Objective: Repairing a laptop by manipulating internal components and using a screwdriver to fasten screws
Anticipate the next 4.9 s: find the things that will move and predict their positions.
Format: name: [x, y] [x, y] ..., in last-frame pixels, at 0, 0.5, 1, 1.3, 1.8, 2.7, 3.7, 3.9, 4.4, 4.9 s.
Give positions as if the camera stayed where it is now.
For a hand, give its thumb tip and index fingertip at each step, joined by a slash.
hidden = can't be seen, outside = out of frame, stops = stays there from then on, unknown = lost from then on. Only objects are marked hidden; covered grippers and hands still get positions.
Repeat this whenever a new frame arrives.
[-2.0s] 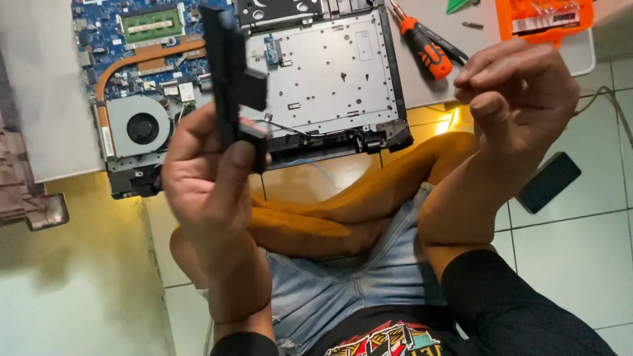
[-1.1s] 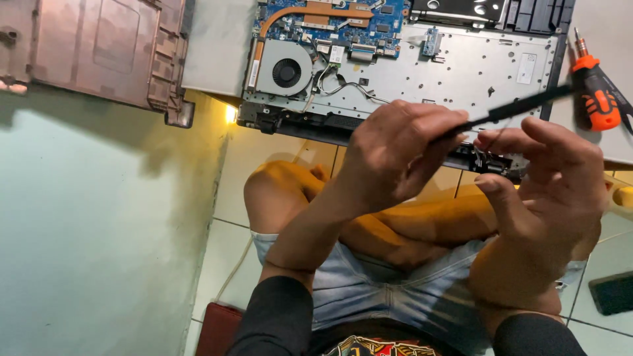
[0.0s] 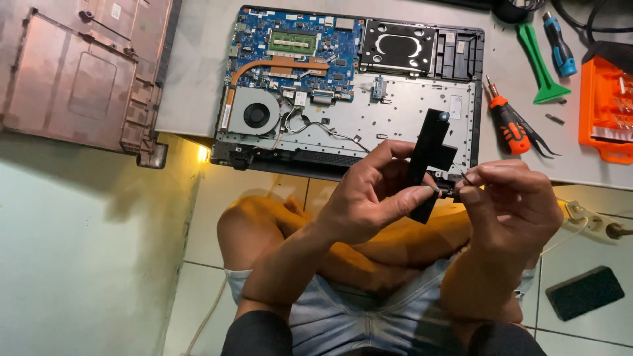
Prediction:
black laptop speaker module with cable: [430, 163] [428, 169] [411, 156] [419, 169] [431, 169] [395, 168] [337, 180] [339, 182] [340, 188] [352, 188]
left hand: [425, 196]/[425, 161] [414, 182]/[426, 160] [414, 175]/[413, 144] [413, 183]/[410, 162] [388, 164]/[396, 140] [354, 166]/[355, 143] [304, 198]/[304, 172] [302, 198]/[302, 177] [298, 188]/[302, 183] [332, 190]/[336, 181]
right hand: [463, 184]/[489, 174] [479, 178]/[509, 173] [461, 194]/[509, 155] [451, 186]/[469, 173] [480, 185]/[489, 163] [421, 191]/[459, 163] [376, 207]/[384, 170] [378, 207]/[390, 174] [380, 203]/[393, 190] [388, 198]/[399, 196]

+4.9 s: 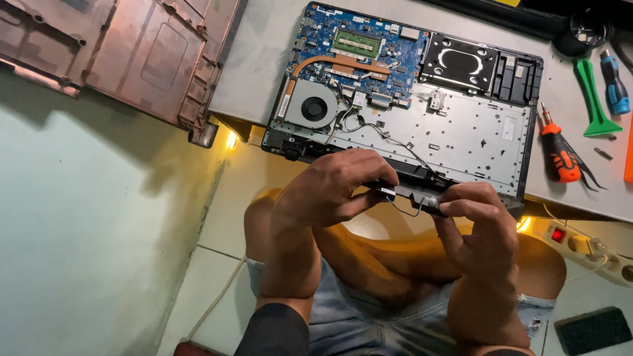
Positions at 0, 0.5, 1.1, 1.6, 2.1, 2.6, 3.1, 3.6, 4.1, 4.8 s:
black laptop speaker module with cable: [404, 195] [410, 191] [413, 191] [413, 193] [414, 194] [410, 194] [398, 183] [250, 39] [260, 38] [249, 43]
left hand: [384, 194]/[392, 185] [389, 207]/[398, 176] [393, 209]/[406, 175] [390, 207]/[405, 176] [389, 209]/[406, 177] [385, 203]/[404, 179] [376, 178]/[386, 164] [243, 45]/[239, 51] [248, 51]/[241, 71] [236, 60]/[223, 56]
right hand: [435, 209]/[450, 208] [451, 204]/[462, 211] [445, 205]/[455, 215] [446, 207]/[454, 217] [447, 208]/[456, 214] [440, 208]/[447, 208] [444, 222]/[463, 192] [528, 221]/[552, 206] [613, 207]/outside [596, 222]/[612, 193]

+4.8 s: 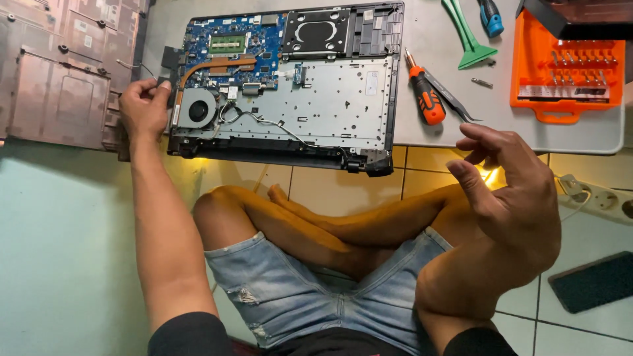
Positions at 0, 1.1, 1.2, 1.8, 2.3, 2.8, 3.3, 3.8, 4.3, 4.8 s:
orange and black screwdriver: [424, 93] [424, 93] [425, 85] [423, 134] [392, 138] [385, 141] [378, 136] [374, 129] [367, 129] [369, 128]
left hand: [167, 84]/[158, 83] [191, 123]/[187, 116] [232, 132]/[229, 122] [375, 167]/[362, 134] [373, 168]/[368, 149] [373, 168]/[366, 149] [365, 164]/[362, 147] [348, 148]/[359, 122] [389, 141]/[383, 110] [381, 138]/[375, 107]
right hand: [452, 162]/[465, 128] [414, 117]/[440, 91] [429, 104]/[446, 88] [455, 141]/[488, 122] [409, 143]/[439, 109] [400, 149]/[425, 115] [404, 145]/[409, 120] [403, 139]/[411, 111] [391, 152]/[417, 112] [396, 145]/[387, 146]

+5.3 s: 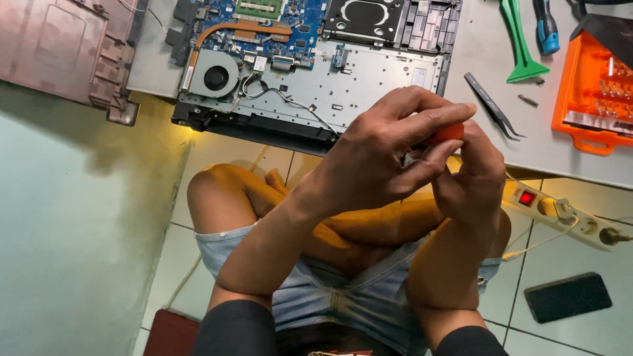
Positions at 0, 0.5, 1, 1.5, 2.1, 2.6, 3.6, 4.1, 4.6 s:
orange and black screwdriver: [445, 133] [448, 129] [445, 132] [439, 132] [437, 130] [407, 116] [366, 197] [542, 140] [543, 127]
left hand: [449, 145]/[471, 109] [446, 149]/[468, 95] [460, 147]/[459, 114] [438, 147]/[458, 109] [447, 144]/[460, 103] [414, 128]/[415, 92] [335, 193]/[332, 189] [218, 201]/[206, 184] outside
right hand: [442, 149]/[434, 136] [447, 143]/[463, 116] [444, 141]/[443, 134] [437, 137]/[433, 131] [434, 139]/[433, 133] [418, 148]/[424, 144] [400, 208]/[403, 191] [525, 165]/[527, 138] [497, 165]/[571, 94]

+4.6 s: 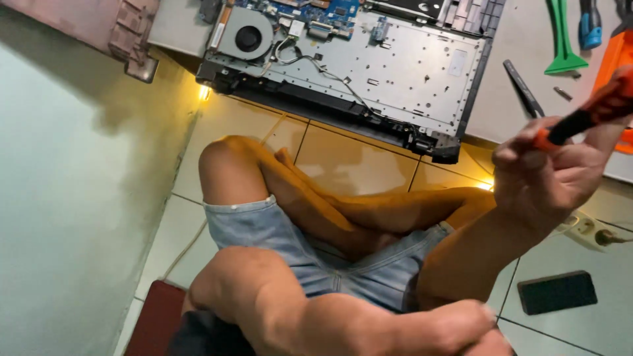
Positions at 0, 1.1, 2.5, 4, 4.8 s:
orange and black screwdriver: [584, 119] [498, 99] [501, 114] [497, 104] [426, 136]
left hand: [412, 351]/[434, 336] [505, 117]/[511, 60] [521, 122]/[527, 92] [518, 117]/[526, 80] [436, 150]/[399, 109]
right hand: [534, 154]/[614, 88] [454, 140]/[473, 116] [485, 147]/[486, 143] [470, 140]/[477, 136] [471, 174]/[477, 172]

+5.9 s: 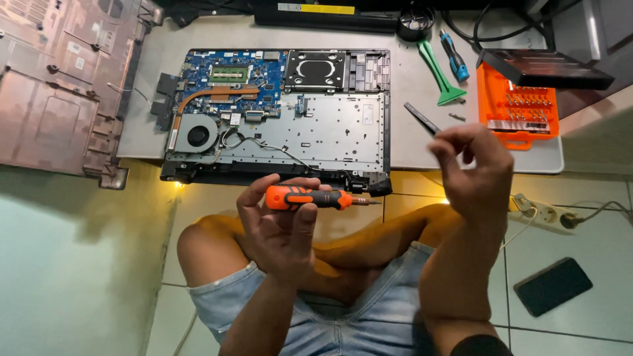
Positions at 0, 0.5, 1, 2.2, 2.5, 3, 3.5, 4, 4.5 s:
orange and black screwdriver: [310, 198] [227, 185] [192, 186] [314, 271] [305, 188] [413, 107] [382, 136] [398, 148] [381, 138]
left hand: [310, 210]/[271, 180] [217, 194]/[194, 166] [183, 192]/[162, 169] [331, 287]/[291, 241] [310, 221]/[272, 173] [224, 119]/[217, 102] [311, 155]/[306, 142] [320, 154]/[318, 162] [314, 155]/[315, 163]
right hand: [426, 142]/[438, 141] [447, 97]/[470, 88] [433, 85]/[447, 79] [417, 284]/[418, 246] [344, 213]/[337, 184] [385, 130]/[388, 114] [377, 167]/[377, 95] [379, 171]/[389, 126] [371, 161]/[381, 111]

